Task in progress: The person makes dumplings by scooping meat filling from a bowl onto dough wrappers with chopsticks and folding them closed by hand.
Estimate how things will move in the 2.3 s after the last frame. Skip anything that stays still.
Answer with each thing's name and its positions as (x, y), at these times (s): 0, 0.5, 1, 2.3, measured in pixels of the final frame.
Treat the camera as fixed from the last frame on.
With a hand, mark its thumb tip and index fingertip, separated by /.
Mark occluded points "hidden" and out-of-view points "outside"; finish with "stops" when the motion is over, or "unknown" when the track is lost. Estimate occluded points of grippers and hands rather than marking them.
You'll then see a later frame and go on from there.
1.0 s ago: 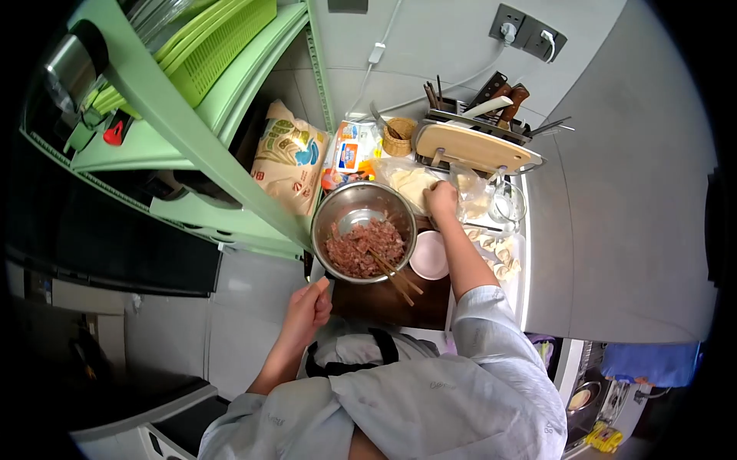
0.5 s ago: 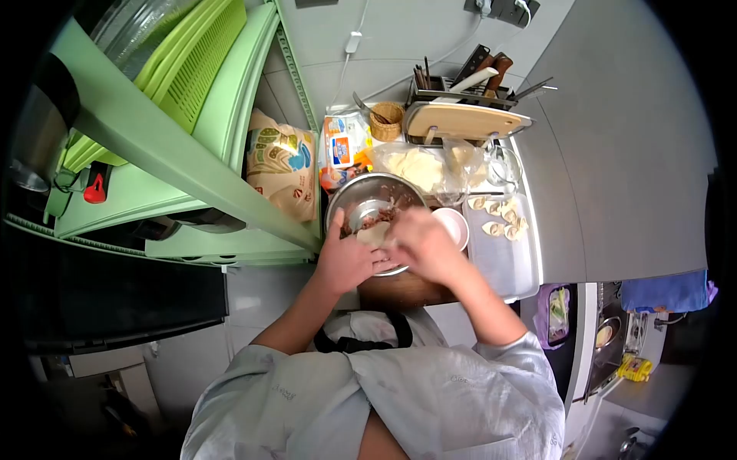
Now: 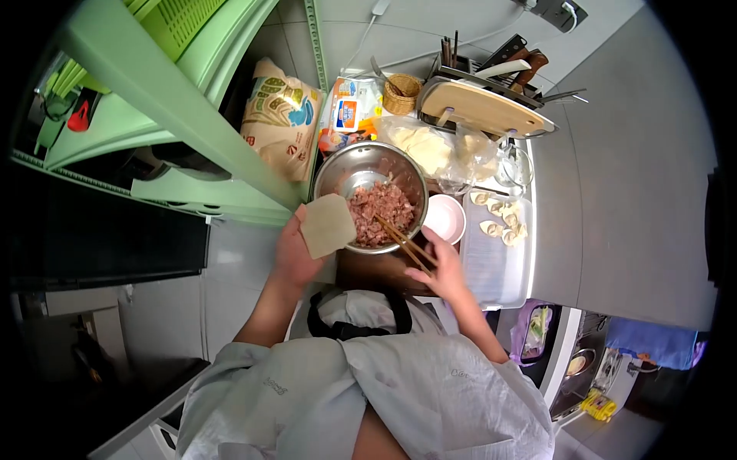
square dough wrapper: (327, 225) (315, 238) (307, 235) (342, 219)
pair of wooden chopsticks: (407, 244) (432, 227) (421, 226) (422, 234)
left hand: (303, 206)/(333, 197) (285, 226)/(314, 212) (280, 225)/(307, 209) (319, 201)/(346, 185)
right hand: (412, 263)/(425, 229) (465, 213)/(444, 228) (446, 212)/(423, 223) (486, 231)/(456, 246)

